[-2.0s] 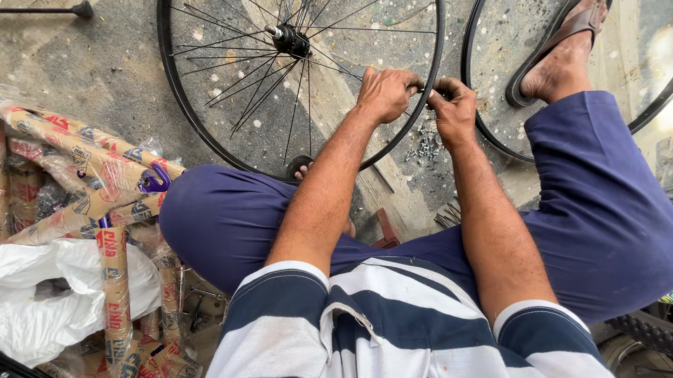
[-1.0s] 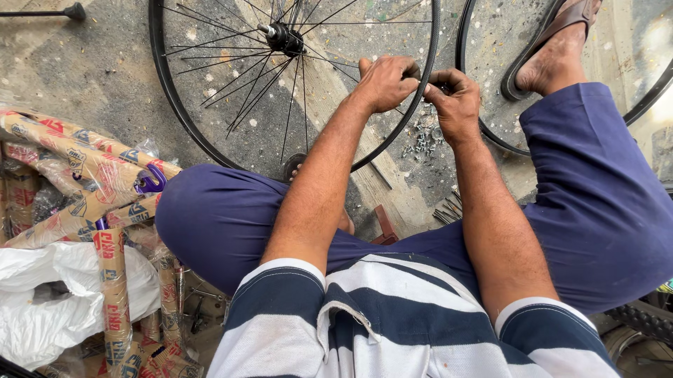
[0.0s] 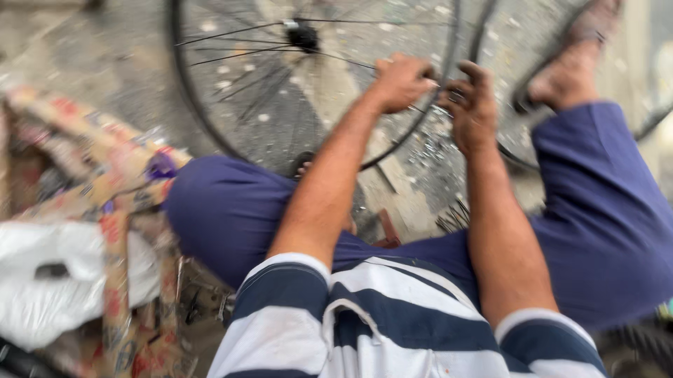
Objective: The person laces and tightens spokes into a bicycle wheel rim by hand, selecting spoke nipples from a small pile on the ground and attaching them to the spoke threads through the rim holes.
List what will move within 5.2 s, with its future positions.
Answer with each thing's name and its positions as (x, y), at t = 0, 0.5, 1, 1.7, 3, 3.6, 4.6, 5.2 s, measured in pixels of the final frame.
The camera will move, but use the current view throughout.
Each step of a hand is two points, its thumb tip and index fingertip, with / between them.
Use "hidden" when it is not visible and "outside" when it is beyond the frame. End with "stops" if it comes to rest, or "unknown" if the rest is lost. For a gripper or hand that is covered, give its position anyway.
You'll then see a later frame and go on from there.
black spoked bicycle wheel: (307, 37) (301, 20) (303, 18) outside (297, 27) (282, 41) (268, 40) (273, 43)
left hand: (433, 83)/(432, 81) (418, 64)/(418, 59) (419, 66)/(419, 65) unknown
right hand: (477, 80)/(463, 64) (444, 60)/(442, 57) (435, 62)/(437, 57) (415, 16)/(420, 15) (421, 83)/(411, 104) (419, 106)/(415, 94) (379, 92)/(382, 84) (382, 90)/(392, 84)

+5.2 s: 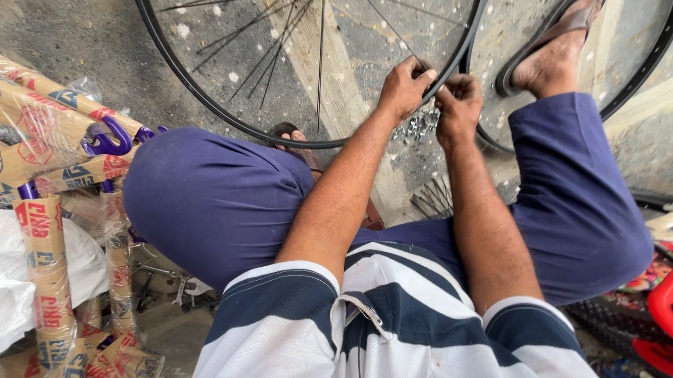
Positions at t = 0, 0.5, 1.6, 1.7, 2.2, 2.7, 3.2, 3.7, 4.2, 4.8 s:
black spoked bicycle wheel: (310, 11) (312, 24) outside outside outside outside outside outside outside outside
handful of silver spoke nipples: (419, 126) (419, 126) (419, 126) (419, 126) (419, 126) (419, 126) (419, 126) (419, 117) (412, 122) (433, 122)
small round metal spoke key: hidden (417, 134) (433, 148) (433, 148) (432, 152) stops
left hand: (432, 72)/(428, 72) (441, 65)/(430, 70) (465, 57)/(456, 63) (463, 57)/(454, 63) (474, 39)/(462, 43) (477, 43)/(464, 48) (472, 47)/(465, 52) (469, 46)/(465, 49) (470, 43)/(465, 49) (468, 58)/(456, 65)
right hand: (437, 86)/(449, 80) (424, 134)/(423, 127) (458, 133)/(471, 122) (456, 129)/(475, 117) (447, 66)/(471, 38) (462, 90)/(467, 77) (480, 61)/(479, 50) (437, 98)/(450, 66) (443, 128)/(424, 117) (447, 126)/(447, 118)

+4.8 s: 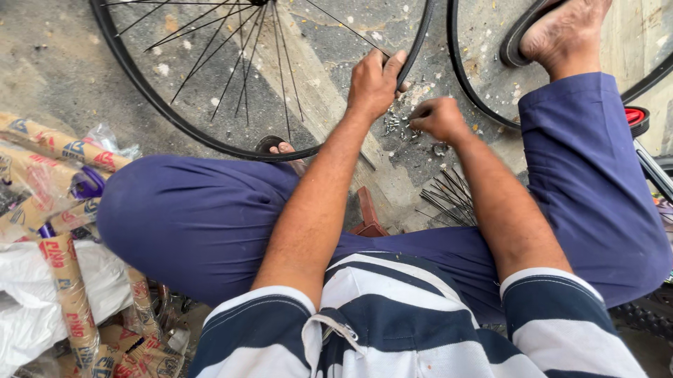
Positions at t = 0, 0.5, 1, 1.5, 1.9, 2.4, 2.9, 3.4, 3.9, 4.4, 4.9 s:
black spoked bicycle wheel: (261, 11) (244, 23) (218, 17) (232, 3) (233, 6) outside outside outside (230, 2) outside (237, 1)
handful of silver spoke nipples: (421, 118) (408, 113) (405, 131) (420, 139) (406, 116) (405, 101) hidden hidden hidden hidden hidden
left hand: (402, 53)/(398, 62) (386, 66)/(386, 68) (369, 76)/(369, 80) (380, 70)/(383, 72) (376, 61)/(373, 80) (391, 55)/(395, 49) (282, 45)/(255, 39) (230, 14)/outside (204, 33)/(195, 18) (200, 6)/(204, 32) (216, 15)/(216, 20)
right hand: (415, 126)/(414, 117) (399, 96)/(393, 103) (396, 119)/(390, 112) (513, 118)/(409, 139) (404, 85)/(394, 97) (397, 64)/(396, 87) (386, 65)/(373, 89) (371, 76)/(370, 91) (377, 80)/(376, 94) (362, 81)/(371, 88) (378, 83)/(370, 73)

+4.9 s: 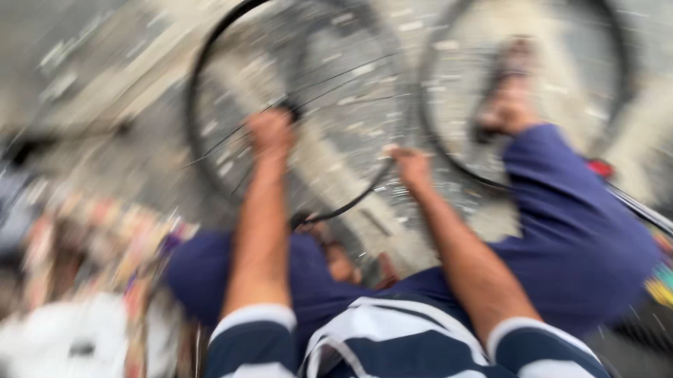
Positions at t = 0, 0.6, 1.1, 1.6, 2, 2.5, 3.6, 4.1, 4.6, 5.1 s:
black spoked bicycle wheel: (294, 109) (296, 98) (294, 101) (294, 110) (295, 113) (278, 120) (282, 134) (284, 135) (287, 128) (284, 124)
left hand: (279, 120)/(278, 123) (292, 116)/(288, 117) (294, 129)/(288, 130) (348, 143)/(350, 132) (360, 173)/(324, 160) (371, 146)/(375, 148) (371, 143)/(375, 151) (373, 144)/(377, 151) (383, 149)/(380, 152) (381, 148)/(380, 150)
right hand: (392, 150)/(385, 145) (393, 139)/(395, 148) (390, 141)/(393, 149) (392, 150)/(396, 156) (397, 147)/(397, 159) (404, 146)/(396, 146) (378, 155)/(381, 151) (380, 154)/(388, 150) (388, 170)/(389, 166) (386, 168)/(388, 165)

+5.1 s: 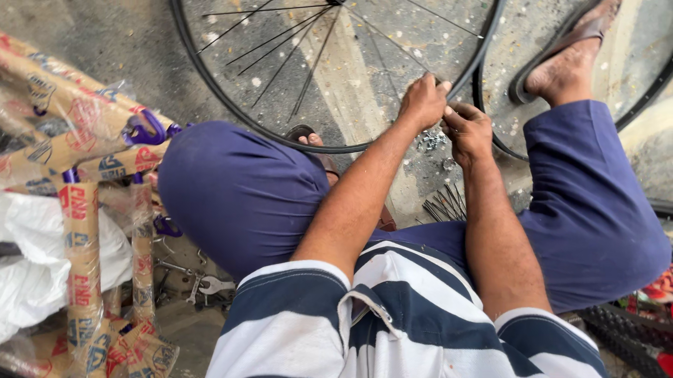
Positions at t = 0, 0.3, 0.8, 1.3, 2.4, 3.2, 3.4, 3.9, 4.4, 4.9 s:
black spoked bicycle wheel: (336, 8) (335, 5) (336, 0) (338, 2) (340, 28) (335, 40) (335, 40) (336, 40) (335, 39) (336, 29)
left hand: (448, 82)/(440, 84) (447, 80)/(433, 87) (447, 82)/(432, 89) (447, 84)/(433, 91) (433, 97)/(429, 92) (434, 82)/(429, 75) (433, 82)/(429, 76) (434, 82)/(428, 75) (431, 80)/(427, 74) (442, 83)/(432, 71)
right hand: (446, 108)/(447, 104) (452, 101)/(450, 100) (452, 100)/(450, 96) (453, 101)/(452, 95) (463, 101)/(462, 91) (442, 104)/(446, 96) (442, 105)/(447, 97) (442, 106)/(446, 98) (439, 101)/(445, 93) (442, 102)/(448, 93)

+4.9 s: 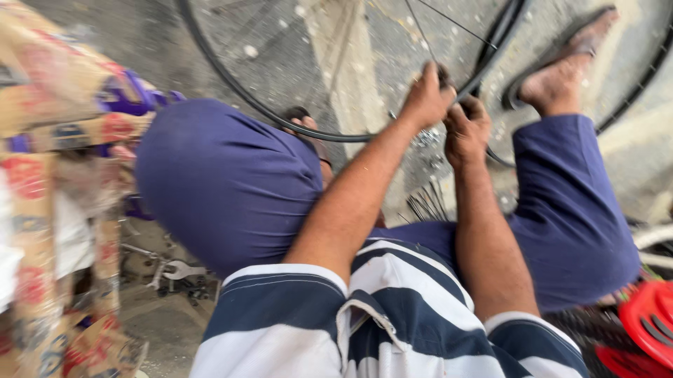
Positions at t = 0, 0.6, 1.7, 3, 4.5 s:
black spoked bicycle wheel: (349, 11) outside outside outside outside
left hand: (452, 86)/(443, 72) (469, 89)/(451, 68) (465, 93)/(462, 90) (471, 76)/(472, 69) outside
right hand: (450, 106)/(457, 97) (461, 104)/(464, 100) (472, 96)/(469, 95) (475, 78)/(470, 79) (459, 83)/(434, 102)

